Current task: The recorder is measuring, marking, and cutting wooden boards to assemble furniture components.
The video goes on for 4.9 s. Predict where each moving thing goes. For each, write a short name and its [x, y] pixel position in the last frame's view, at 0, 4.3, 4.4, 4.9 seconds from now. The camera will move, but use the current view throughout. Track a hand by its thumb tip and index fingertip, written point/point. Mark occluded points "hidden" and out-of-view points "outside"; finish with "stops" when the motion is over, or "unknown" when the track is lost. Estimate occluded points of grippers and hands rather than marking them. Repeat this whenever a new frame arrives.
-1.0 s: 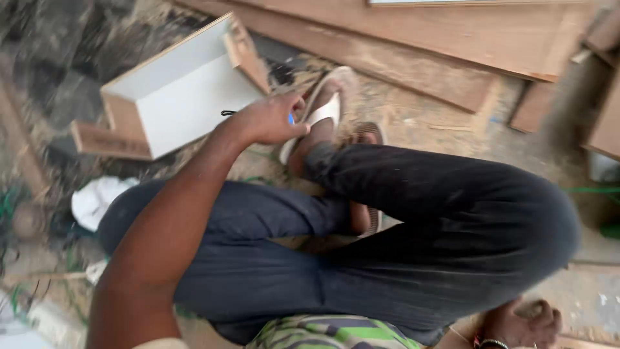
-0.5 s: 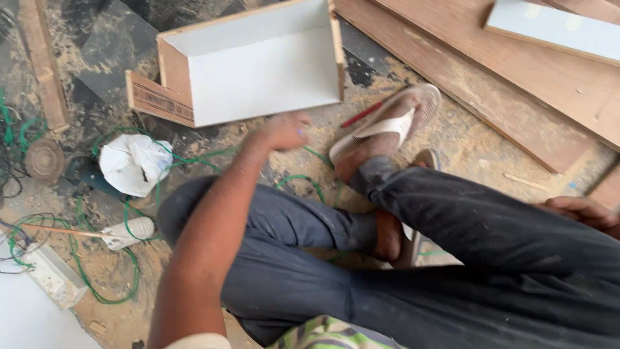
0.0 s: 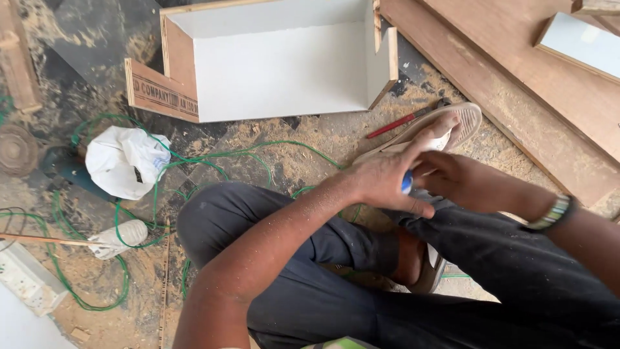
blue tape measure: [407, 181] [358, 117] [308, 127] [35, 215]
left hand: [424, 207]/[423, 126] [350, 114]/[352, 88] [307, 125]/[309, 104] [40, 166]/[40, 160]
right hand: [423, 181]/[414, 164] [388, 92]/[380, 84] [320, 107]/[314, 107] [310, 144]/[301, 149]

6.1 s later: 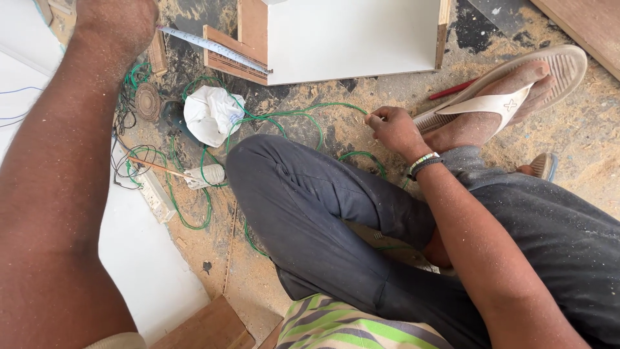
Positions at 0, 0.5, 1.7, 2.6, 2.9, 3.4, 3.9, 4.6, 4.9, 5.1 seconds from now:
blue tape measure: [160, 29] [159, 35] [160, 38] [370, 147] [349, 133] [427, 93] [396, 127] [365, 159] stops
plywood drawer box with white lining: [344, 34] [344, 34] [344, 34] [344, 34] [344, 34] [344, 34] [328, 15] [242, 28] [230, 29] [236, 27]
left hand: [140, 13]/[141, 15] [132, 36]/[138, 29] [134, 37]/[136, 36] [328, 97]/[380, 93] [305, 104]/[333, 95] [424, 73]/[394, 48] [438, 39]/[425, 16] [204, 109]/[208, 94] [204, 75]/[139, 85] [218, 83]/[161, 99]
right hand: [367, 118]/[371, 124] [370, 118]/[374, 124] [370, 118]/[374, 124] [389, 77]/[359, 91] [341, 117]/[342, 108] [437, 72]/[419, 79] [399, 102]/[388, 105] [351, 141]/[357, 154] [350, 137]/[355, 148] [349, 139]/[356, 149]

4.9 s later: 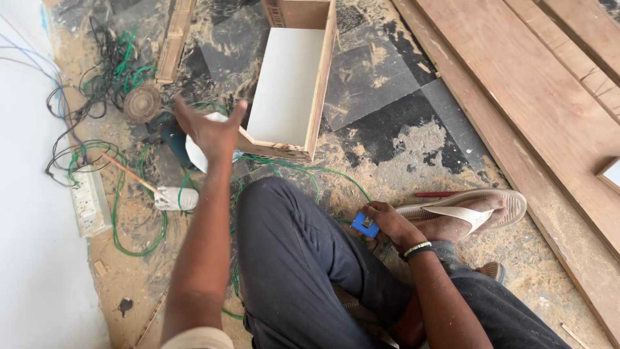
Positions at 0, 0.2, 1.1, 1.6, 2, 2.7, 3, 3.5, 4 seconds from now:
blue tape measure: [366, 224] [364, 225] [383, 200] [390, 196] [562, 159] outside outside outside outside
plywood drawer box with white lining: [291, 82] [291, 82] [327, 76] [315, 70] [321, 75] stops
left hand: [248, 106]/[183, 90] [254, 117]/[191, 109] [300, 119]/[263, 109] [280, 109]/[222, 95] [315, 181]/[301, 149] [420, 305]/[439, 281] outside outside outside/[546, 332]
right hand: [360, 204]/[358, 214] [359, 205]/[357, 215] [392, 179]/[381, 187] [401, 180]/[392, 184] [577, 152]/[561, 140] outside outside outside outside

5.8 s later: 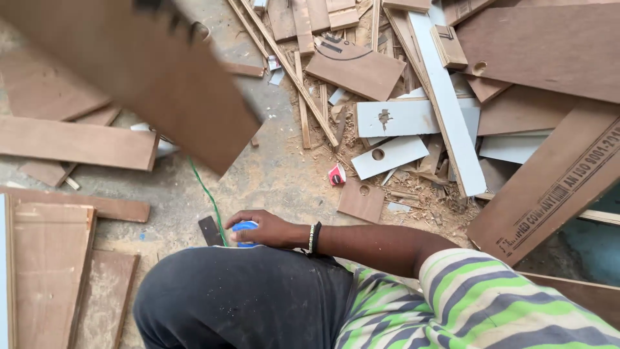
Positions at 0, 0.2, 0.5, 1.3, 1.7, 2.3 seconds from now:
blue tape measure: [245, 233] [242, 242] [265, 233] [267, 219] [233, 198] outside
right hand: [233, 236]/[227, 230] [237, 252]/[224, 239] [253, 245]/[244, 226] [258, 233]/[250, 212] [222, 197]/[211, 179] outside

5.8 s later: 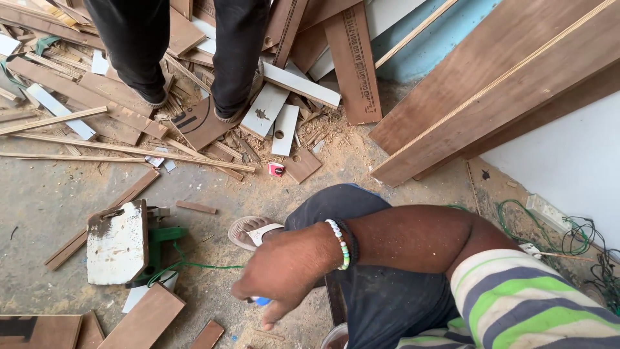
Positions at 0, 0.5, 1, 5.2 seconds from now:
blue tape measure: [260, 300] [243, 326] [234, 340] hidden
right hand: [273, 332]/[251, 297] outside/[124, 348] [395, 84]/[394, 75] [256, 99]/[255, 98]

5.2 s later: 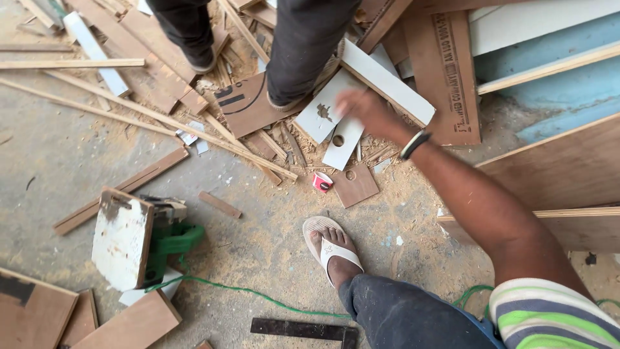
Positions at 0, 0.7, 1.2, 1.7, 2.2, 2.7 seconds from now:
blue tape measure: hidden outside outside outside [307, 348] outside
right hand: [339, 110]/[337, 106] outside outside outside outside outside

